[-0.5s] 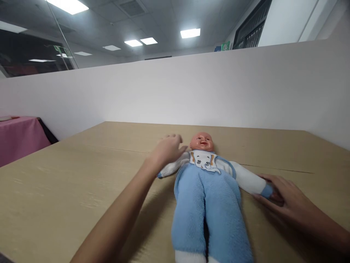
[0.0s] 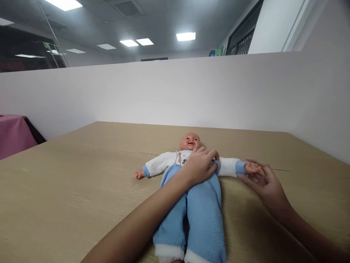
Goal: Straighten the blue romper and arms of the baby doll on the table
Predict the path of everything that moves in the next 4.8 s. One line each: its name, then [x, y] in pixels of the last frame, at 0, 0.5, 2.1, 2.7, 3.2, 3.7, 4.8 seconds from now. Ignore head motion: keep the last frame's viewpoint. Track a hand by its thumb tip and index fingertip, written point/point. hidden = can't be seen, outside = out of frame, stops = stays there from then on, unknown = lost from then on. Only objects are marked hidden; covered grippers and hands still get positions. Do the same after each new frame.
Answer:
left hand: [215, 164]/[217, 161] [209, 161]/[206, 159] [198, 155]/[201, 153] [202, 153]/[199, 152] [174, 159]/[173, 157] [167, 164]/[166, 172] [165, 164]/[168, 171]
right hand: [240, 175]/[246, 161] [216, 169]/[208, 167] unknown

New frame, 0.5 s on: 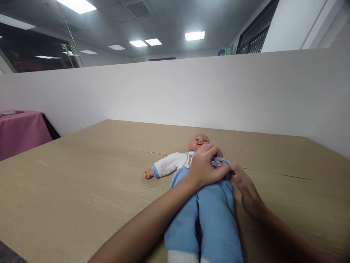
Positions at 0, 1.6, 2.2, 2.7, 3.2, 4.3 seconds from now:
left hand: [223, 164]/[220, 162] [210, 158]/[213, 155] [214, 156]/[211, 154] [185, 161]/[184, 158] [177, 166]/[176, 173] [176, 165]/[178, 173]

